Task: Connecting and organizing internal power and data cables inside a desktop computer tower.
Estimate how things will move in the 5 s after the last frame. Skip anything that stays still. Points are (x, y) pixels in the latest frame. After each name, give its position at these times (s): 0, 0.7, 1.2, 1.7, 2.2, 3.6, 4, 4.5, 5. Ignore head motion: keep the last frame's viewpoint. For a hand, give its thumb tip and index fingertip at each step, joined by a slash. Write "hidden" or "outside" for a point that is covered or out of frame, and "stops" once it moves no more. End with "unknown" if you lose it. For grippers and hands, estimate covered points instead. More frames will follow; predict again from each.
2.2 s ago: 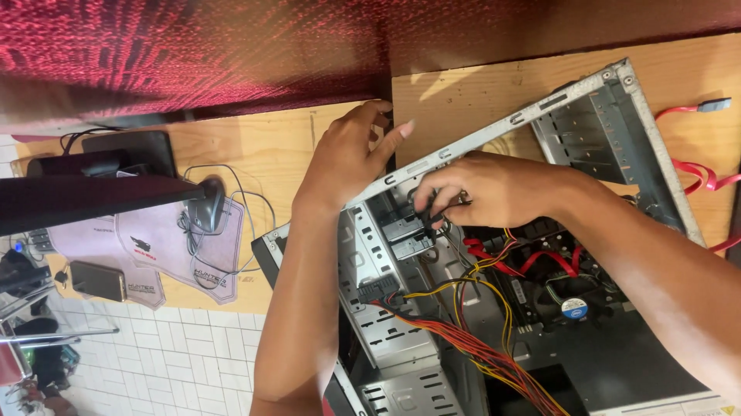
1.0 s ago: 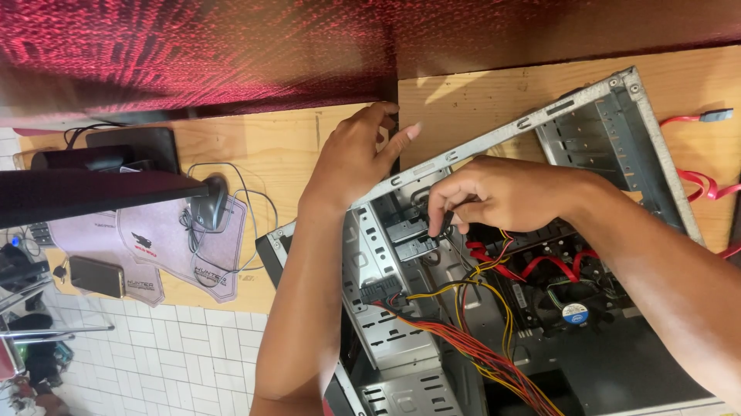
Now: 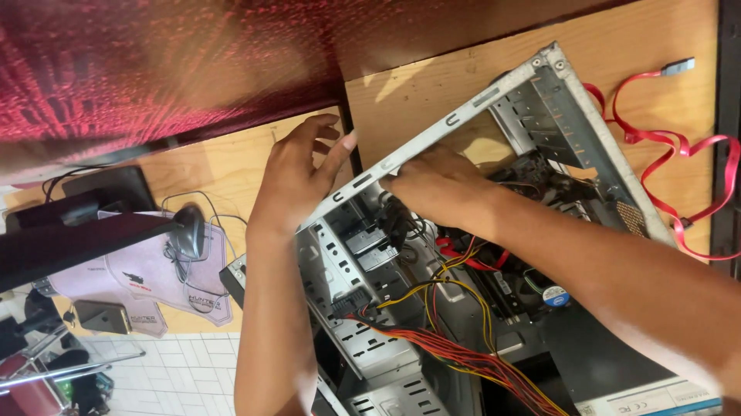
right hand: (395, 180)/(386, 187) (401, 183)/(397, 190) (395, 189)/(379, 192) (404, 197)/(385, 192) (412, 193)/(415, 202) (399, 199)/(417, 217) (415, 201)/(430, 216) (426, 202)/(436, 199) (413, 202)/(428, 198)

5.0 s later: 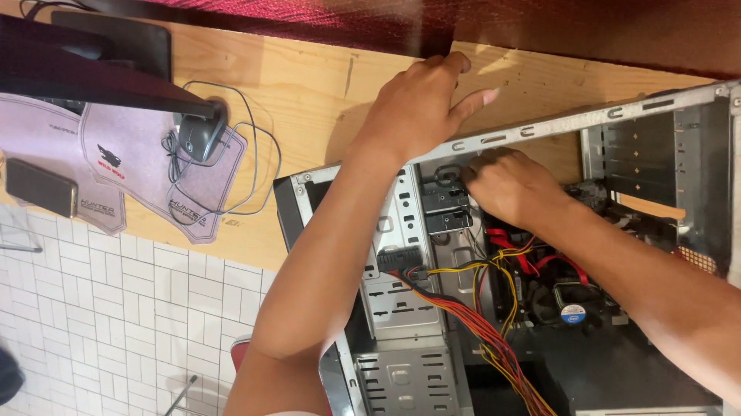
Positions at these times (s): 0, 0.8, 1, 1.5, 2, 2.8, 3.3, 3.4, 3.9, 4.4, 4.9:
multicolored SATA power cable with black connectors: (469, 194) (472, 190) (474, 190) (506, 193) (497, 197) (484, 194) (508, 197) (510, 199) (508, 197) (500, 195) (493, 193)
right hand: (472, 186)/(483, 188) (487, 190)/(486, 188) (501, 190)/(501, 190) (508, 181)/(509, 181) (519, 198)/(516, 199) (480, 227)/(505, 231) (530, 222)/(560, 228) (548, 207)/(566, 221) (519, 244)/(542, 228) (517, 264)/(533, 262) (488, 261)/(482, 258)

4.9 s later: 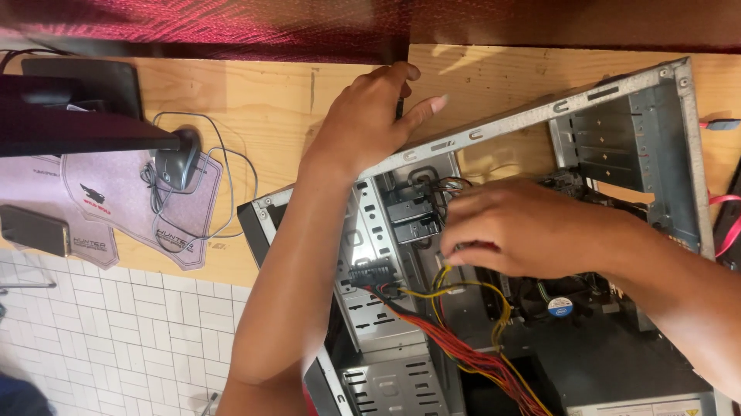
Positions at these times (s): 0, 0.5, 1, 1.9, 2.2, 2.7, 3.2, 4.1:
multicolored SATA power cable with black connectors: (454, 196) (474, 202) (454, 214) (460, 212) (459, 209) (450, 211) (448, 216) (445, 211)
right hand: (455, 267)/(450, 263) (519, 205)/(508, 209) (484, 213)/(450, 206) (491, 209)/(478, 213) (488, 208)/(478, 204) (462, 218)/(474, 213) (466, 215)/(473, 213) (459, 206)/(477, 214)

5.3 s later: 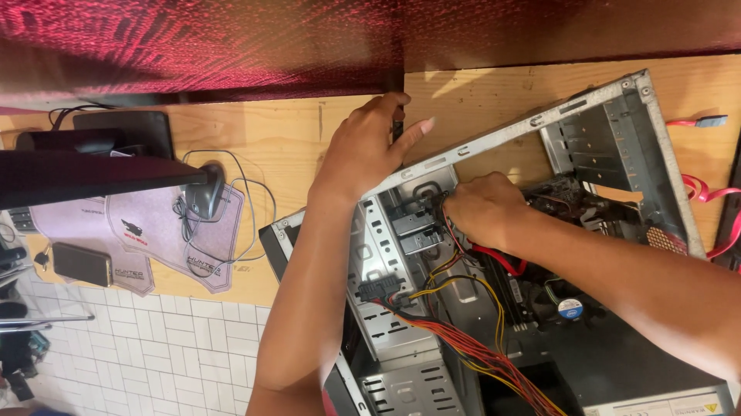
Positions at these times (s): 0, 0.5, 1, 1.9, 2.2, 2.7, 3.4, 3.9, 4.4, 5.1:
right hand: (460, 211)/(474, 227) (456, 209)/(468, 228) (457, 211)/(465, 228) (453, 234)/(468, 232) (456, 236)/(468, 236) (467, 227)/(479, 225) (468, 222)/(488, 216) (456, 202)/(477, 202) (470, 192)/(488, 193) (467, 236)/(481, 228)

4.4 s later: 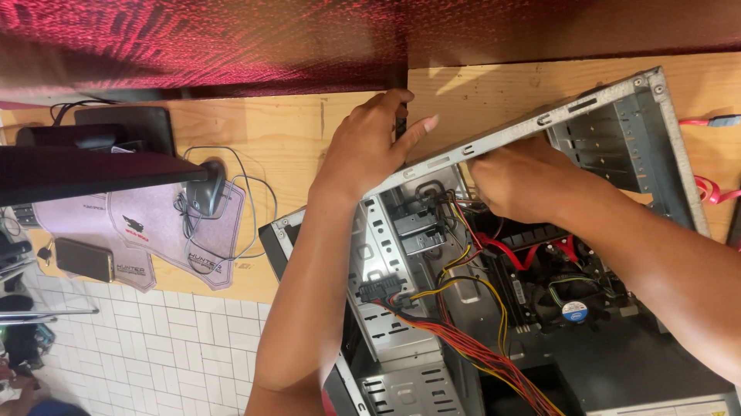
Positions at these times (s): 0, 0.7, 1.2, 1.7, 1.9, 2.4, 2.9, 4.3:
multicolored SATA power cable with black connectors: (462, 215) (457, 224) (453, 222) (457, 218) (453, 219) (446, 219) (443, 227) (444, 229)
right hand: (476, 191)/(494, 192) (472, 235)/(486, 227) (472, 226)/(479, 222) (470, 211)/(480, 212) (477, 215)/(487, 222) (463, 210)/(473, 218) (452, 210)/(458, 221) (447, 201)/(460, 221)

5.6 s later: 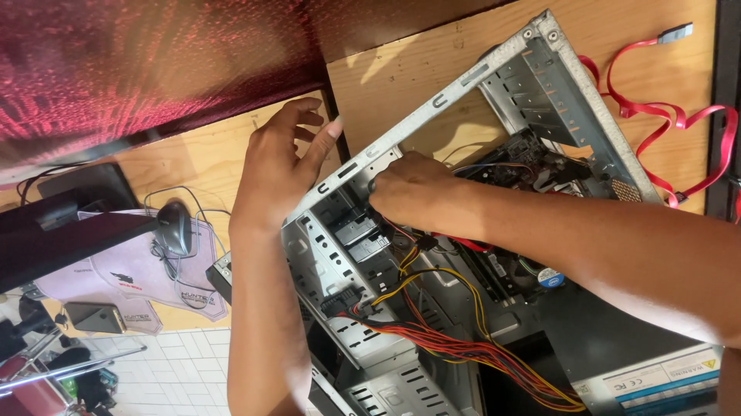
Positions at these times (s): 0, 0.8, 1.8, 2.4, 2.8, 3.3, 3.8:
right hand: (378, 192)/(395, 206) (382, 198)/(399, 207) (407, 205)/(416, 211) (412, 211)/(416, 211) (382, 194)/(397, 207) (384, 194)/(402, 211) (375, 193)/(393, 213)

